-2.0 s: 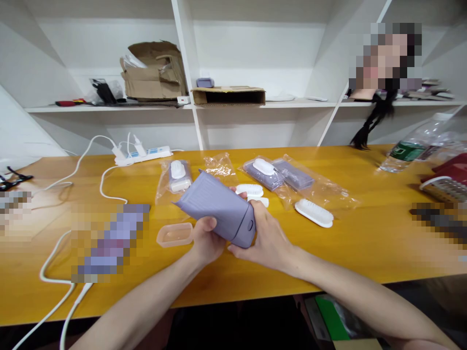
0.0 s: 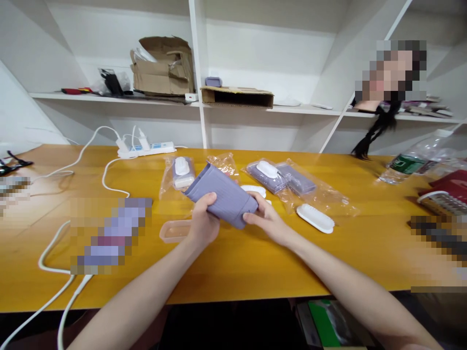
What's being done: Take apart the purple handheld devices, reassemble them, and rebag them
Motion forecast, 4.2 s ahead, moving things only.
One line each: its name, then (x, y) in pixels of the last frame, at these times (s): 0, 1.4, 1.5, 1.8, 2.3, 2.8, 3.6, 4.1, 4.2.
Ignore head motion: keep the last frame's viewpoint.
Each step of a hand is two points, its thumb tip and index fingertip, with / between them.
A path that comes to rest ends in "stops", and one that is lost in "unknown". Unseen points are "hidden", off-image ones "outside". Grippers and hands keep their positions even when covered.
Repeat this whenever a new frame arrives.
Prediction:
purple handheld device body: (222, 195) (230, 202) (233, 200) (233, 200) (239, 207) (229, 196) (228, 201) (227, 200) (226, 198)
left hand: (219, 192)/(224, 177) (230, 197)/(232, 188) (241, 206)/(236, 196) (244, 210)/(236, 198) (254, 220)/(243, 209) (235, 197)/(235, 190) (236, 201)/(237, 198) (237, 201)/(236, 198) (235, 197)/(235, 195)
right hand: (240, 220)/(243, 198) (241, 237)/(241, 223) (242, 233)/(240, 216) (240, 236)/(239, 215) (241, 234)/(238, 210) (236, 230)/(238, 213) (235, 236)/(253, 192) (235, 233)/(248, 200) (234, 231)/(248, 199)

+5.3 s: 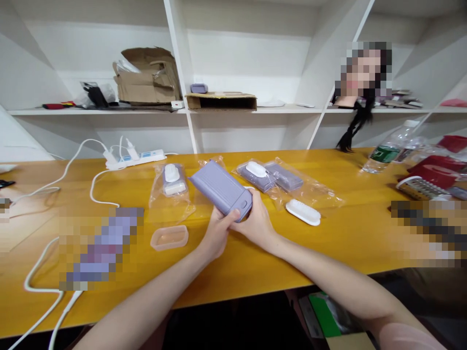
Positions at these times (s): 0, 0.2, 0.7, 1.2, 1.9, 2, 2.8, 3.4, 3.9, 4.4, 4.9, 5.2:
purple handheld device body: (221, 191) (215, 189) (228, 192) (239, 185) (231, 195) (230, 196) (216, 199) (240, 222) (238, 230) (236, 233) (237, 236) (236, 237)
white cylindrical roller: (253, 202) (253, 202) hidden hidden hidden hidden (251, 203) (272, 167) (263, 186) (259, 192) (259, 198) (259, 199)
left hand: (237, 207)/(231, 199) (232, 209)/(219, 191) (233, 212)/(225, 189) (203, 223)/(203, 202) (209, 222)/(216, 218) (208, 221)/(217, 218) (222, 201)/(228, 188) (234, 245)/(240, 224) (237, 242)/(244, 222) (232, 242)/(242, 224) (231, 246)/(244, 226) (230, 245)/(243, 225)
right hand: (225, 223)/(241, 192) (224, 226)/(236, 190) (237, 203)/(233, 195) (239, 201)/(240, 191) (236, 207)/(235, 197) (236, 208)/(234, 198) (255, 192)/(255, 192) (271, 174)/(267, 160) (266, 187)/(258, 167) (263, 192)/(256, 174) (261, 198)/(252, 181) (264, 199)/(252, 181)

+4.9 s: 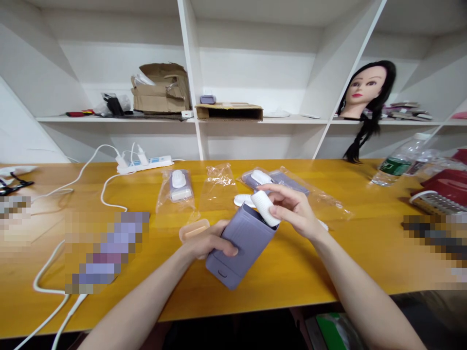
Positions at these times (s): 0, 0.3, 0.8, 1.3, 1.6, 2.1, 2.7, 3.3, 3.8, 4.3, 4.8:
purple handheld device body: (241, 246) (240, 247) (240, 249) (242, 249) (246, 249) (246, 249) (231, 236) (233, 237) (229, 216) (238, 218) (197, 193)
white cylindrical roller: (266, 208) (266, 210) (265, 214) (265, 220) (270, 221) (270, 224) (244, 194) (248, 196) (230, 179) (238, 184) (183, 159)
clear plastic cap: (194, 230) (194, 230) (194, 230) (194, 230) (194, 230) (194, 230) (194, 230) (194, 230) (194, 230) (194, 230) (206, 241)
left hand: (235, 256)/(248, 236) (234, 255)/(247, 234) (234, 255)/(250, 233) (239, 257)/(256, 229) (243, 260)/(259, 229) (245, 262)/(260, 231) (224, 227)/(247, 216) (232, 228)/(247, 216) (228, 209)/(232, 204) (232, 206)/(238, 203) (180, 184)/(205, 177)
right hand: (267, 208)/(258, 191) (269, 209)/(258, 190) (268, 216)/(255, 197) (271, 225)/(253, 205) (275, 225)/(256, 209) (271, 229)/(253, 211) (273, 203)/(251, 191) (260, 203)/(248, 193) (244, 221)/(246, 186) (242, 215)/(235, 200) (221, 249)/(202, 233)

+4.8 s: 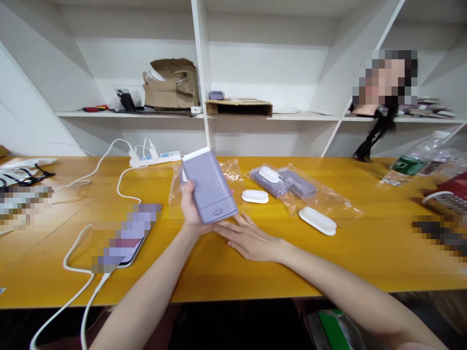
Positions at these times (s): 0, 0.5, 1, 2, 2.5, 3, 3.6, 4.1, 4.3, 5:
purple handheld device body: (209, 187) (222, 196) (222, 192) (210, 199) (227, 205) (228, 214) (227, 214) (241, 226) (238, 228) (235, 221)
white cylindrical roller: (196, 154) (216, 157) (212, 157) (221, 171) (217, 174) (224, 174) (227, 176) (238, 181) (237, 183) (234, 180)
white oval brush attachment: (255, 196) (255, 196) (255, 196) (255, 197) (259, 182) (247, 204) (247, 212) (258, 213) (258, 214) (246, 207)
clear plastic cap: (217, 232) (230, 242) (237, 233) (243, 230) (243, 230) hidden hidden hidden hidden hidden
left hand: (193, 178)/(216, 171) (208, 184)/(230, 182) (209, 181)/(224, 179) (206, 185)/(228, 184) (211, 186)/(229, 184) (218, 191)/(236, 193) (219, 191)/(239, 195) (237, 201)/(245, 199) (232, 198)/(245, 201) (223, 194)/(246, 198)
right hand: (230, 241)/(212, 225) (233, 236)/(233, 224) (235, 231)/(233, 227) (258, 206)/(259, 199) (257, 195)/(257, 188) (241, 218)/(249, 210) (239, 228)/(242, 191) (252, 215)/(256, 186) (248, 234)/(257, 189) (246, 234)/(243, 195)

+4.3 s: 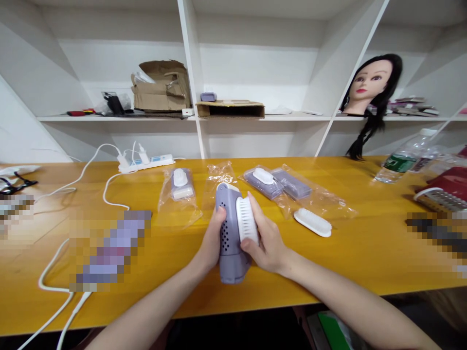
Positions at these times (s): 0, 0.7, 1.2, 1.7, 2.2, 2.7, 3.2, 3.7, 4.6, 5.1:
purple handheld device body: (231, 234) (227, 226) (228, 228) (200, 205) (221, 215) (226, 230) (229, 245) (228, 244) (228, 245) (218, 215)
white cylindrical roller: (229, 187) (225, 184) (225, 184) (232, 188) (239, 192) (246, 195) (253, 209) (256, 211) (252, 208) hidden
white oval brush attachment: (247, 222) (235, 214) (236, 214) (199, 188) (226, 205) (240, 229) (241, 246) (239, 247) (242, 248) (222, 205)
clear plastic cap: hidden hidden hidden (232, 234) (252, 205) (263, 193) (254, 207) (259, 200) (253, 208) (224, 181)
left hand: (224, 203)/(238, 205) (215, 199)/(239, 202) (214, 200)/(238, 201) (180, 189)/(200, 180) (214, 194)/(229, 192) (230, 210)/(237, 208) (235, 218)/(251, 223) (231, 218)/(250, 219) (236, 220)/(249, 209) (209, 192)/(228, 192)
right hand: (240, 241)/(249, 192) (237, 242)/(236, 199) (237, 239)/(236, 198) (235, 222)/(234, 214) (253, 210)/(257, 202) (259, 194)/(261, 176) (256, 206)/(242, 192) (262, 197)/(249, 184) (255, 211)/(241, 193) (257, 196)/(251, 186)

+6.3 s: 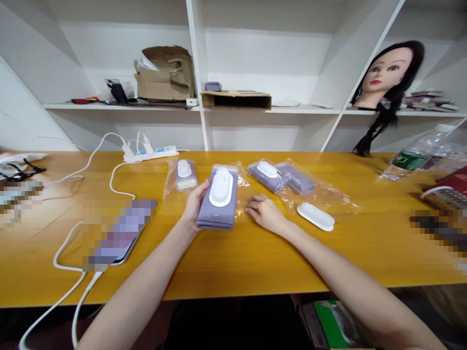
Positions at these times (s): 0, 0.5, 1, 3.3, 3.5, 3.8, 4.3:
purple handheld device body: (219, 199) (229, 238) (230, 230) (230, 213) (232, 217) stops
white oval brush attachment: (221, 188) (238, 230) (239, 222) (232, 202) (236, 207) (242, 211) (238, 208)
clear plastic cap: (225, 168) (260, 215) (252, 203) (241, 182) (247, 184) (249, 188) (245, 187)
clear plastic bag: (240, 183) (247, 180) (255, 174) (249, 157) (255, 159) (263, 153) (248, 174)
left hand: (212, 182)/(227, 181) (237, 213)/(239, 218) (238, 212)/(238, 211) (226, 198)/(227, 201) (231, 202)/(232, 201) (239, 205)/(236, 197) (235, 202)/(231, 200)
right hand: (247, 209)/(245, 213) (256, 199)/(253, 205) (258, 195)/(252, 198) (267, 185)/(269, 176) (268, 180)/(258, 187) (254, 195)/(255, 194) (253, 195)/(258, 179)

